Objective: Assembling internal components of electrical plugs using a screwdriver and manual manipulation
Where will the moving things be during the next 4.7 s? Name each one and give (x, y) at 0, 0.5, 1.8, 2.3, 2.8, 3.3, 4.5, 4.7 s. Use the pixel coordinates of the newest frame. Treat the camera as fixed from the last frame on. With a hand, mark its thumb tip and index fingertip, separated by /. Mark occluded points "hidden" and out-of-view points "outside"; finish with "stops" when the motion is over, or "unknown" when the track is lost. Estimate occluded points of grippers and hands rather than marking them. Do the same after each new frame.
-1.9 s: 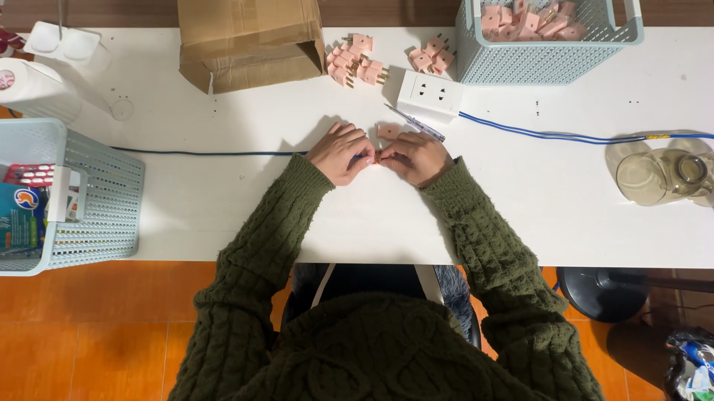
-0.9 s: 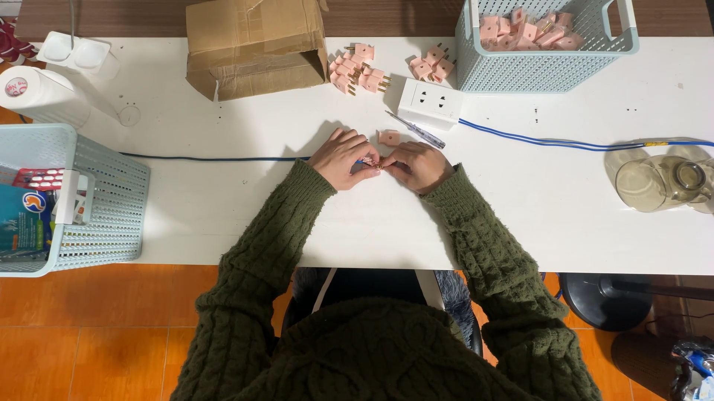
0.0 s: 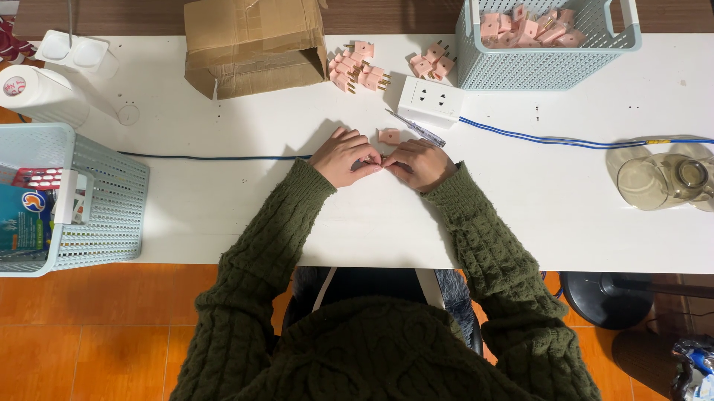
clear-handled screwdriver: (417, 128) (417, 128) (422, 121) (393, 133) (381, 137) (381, 139) (380, 148) (381, 150)
right hand: (388, 168)/(388, 165) (390, 157)/(389, 152) (410, 123)/(418, 112) (391, 134)/(402, 112) (387, 140)/(389, 122) (390, 141)/(385, 123) (386, 146)/(379, 129) (378, 150)/(377, 131)

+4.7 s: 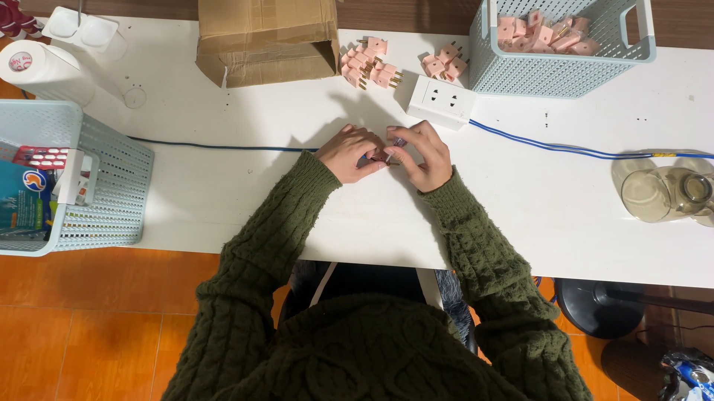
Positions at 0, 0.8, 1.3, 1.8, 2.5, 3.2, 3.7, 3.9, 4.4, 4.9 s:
clear-handled screwdriver: (395, 146) (395, 144) (394, 145) (400, 144) (385, 141) (387, 139) (422, 117) (418, 118) (416, 120) (400, 129)
small pink cable clamp: hidden hidden hidden hidden hidden hidden (353, 128) (352, 128) (383, 150) (379, 153)
left hand: (383, 165)/(370, 159) (384, 169)/(384, 150) (385, 169)/(372, 158) (389, 169)/(377, 157) (378, 162)/(369, 153) (380, 163)/(379, 152) (348, 133)/(345, 110) (354, 138)/(349, 124) (381, 156)/(381, 147) (380, 160)/(371, 156)
right hand: (389, 147)/(389, 127) (398, 142)/(390, 126) (398, 143)/(391, 127) (397, 151)/(393, 132) (384, 147)/(377, 130) (385, 141)/(385, 125) (422, 116)/(431, 96) (418, 117)/(426, 99) (414, 118)/(422, 101) (399, 128)/(404, 110)

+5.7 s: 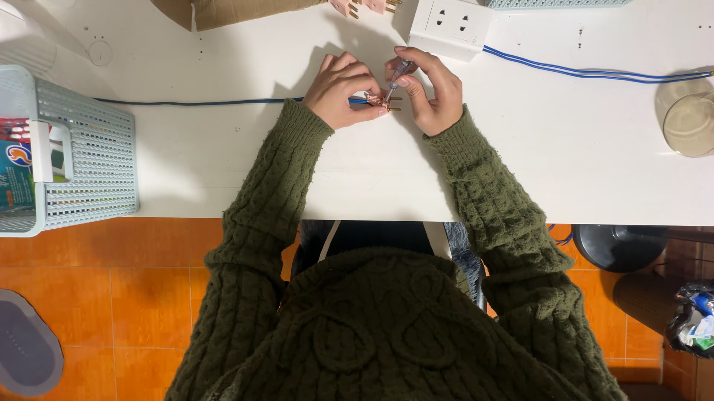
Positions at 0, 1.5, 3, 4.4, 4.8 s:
clear-handled screwdriver: (397, 76) (394, 87) (392, 87) (425, 70) (424, 81)
right hand: (403, 75)/(398, 53) (385, 86)/(387, 64) (388, 87)/(384, 67) (416, 65)/(411, 51) (397, 85)/(406, 60)

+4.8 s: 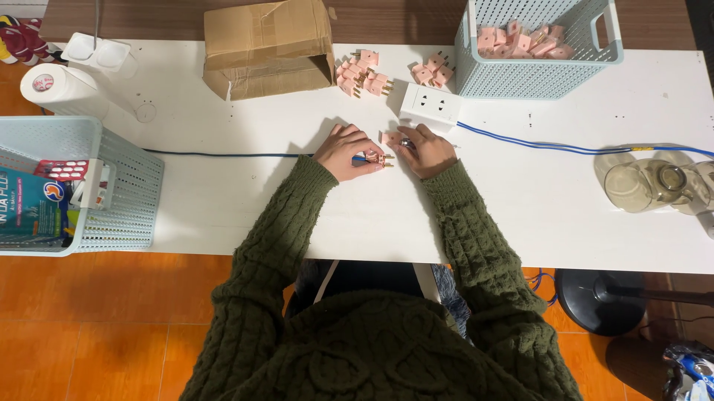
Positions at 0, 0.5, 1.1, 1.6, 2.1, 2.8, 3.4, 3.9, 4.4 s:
pink plug body with brass pins: (376, 159) (378, 162) (376, 160) (373, 159) (353, 122) (363, 139) (371, 140) (350, 119) (352, 115)
clear-handled screwdriver: (413, 143) (412, 143) (407, 152) (403, 154) (396, 148) (394, 144) (398, 139) (398, 138) (389, 137)
pink plug cover: (392, 138) (389, 142) (377, 158) (373, 157) (353, 121) (363, 138) (371, 138) (350, 119) (352, 115)
left hand: (381, 168)/(379, 157) (371, 173)/(370, 157) (366, 170)/(365, 154) (373, 160)/(373, 146) (347, 123)/(353, 114) (367, 147)/(368, 128) (378, 157)/(377, 125) (357, 123)/(352, 110) (348, 121)/(343, 116)
right hand: (391, 145)/(398, 127) (389, 154)/(397, 138) (380, 170)/(386, 154) (375, 169)/(380, 152) (377, 151)/(368, 140) (374, 145)/(374, 139) (372, 140)/(381, 136) (380, 133)/(375, 126) (364, 139)/(367, 135)

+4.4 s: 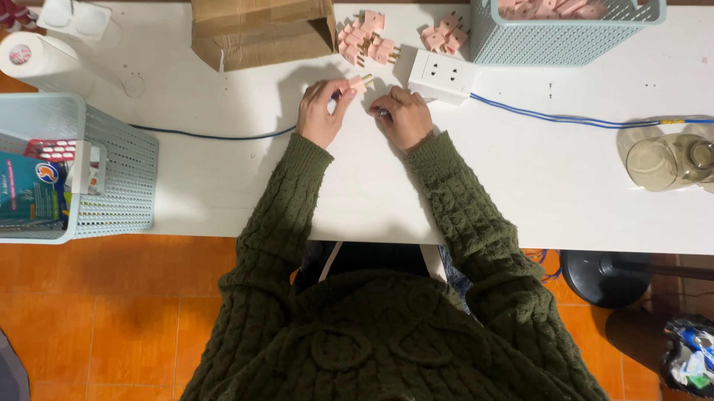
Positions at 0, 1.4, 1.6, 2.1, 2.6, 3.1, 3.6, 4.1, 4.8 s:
pink plug body with brass pins: (357, 86) (373, 86) (373, 87) (373, 83) (376, 90) (348, 65) (346, 67) (349, 69) (354, 73)
clear-handled screwdriver: (396, 109) (399, 109) (400, 109) (402, 110) (407, 104) (433, 88) (389, 96) (388, 99) (388, 92)
pink plug cover: (357, 86) (374, 88) (374, 88) (373, 84) (376, 92) (348, 66) (347, 68) (350, 70) (355, 74)
dark blue cable: (229, 138) (221, 121) (222, 122) (224, 124) (224, 126) (221, 128) stops
left hand: (353, 92)/(347, 87) (369, 97)/(371, 92) (371, 99)/(369, 93) (368, 97)/(367, 91) (374, 103)/(371, 96) (337, 73)/(343, 72) (339, 75)/(341, 71) (342, 77)/(343, 73) (354, 89)/(345, 80)
right hand: (369, 112)/(373, 108) (377, 100)/(377, 96) (378, 99)/(379, 94) (377, 98)/(379, 95) (376, 98)/(388, 92) (413, 81)/(414, 68) (384, 98)/(387, 89) (382, 97)/(383, 92) (387, 94)/(392, 93)

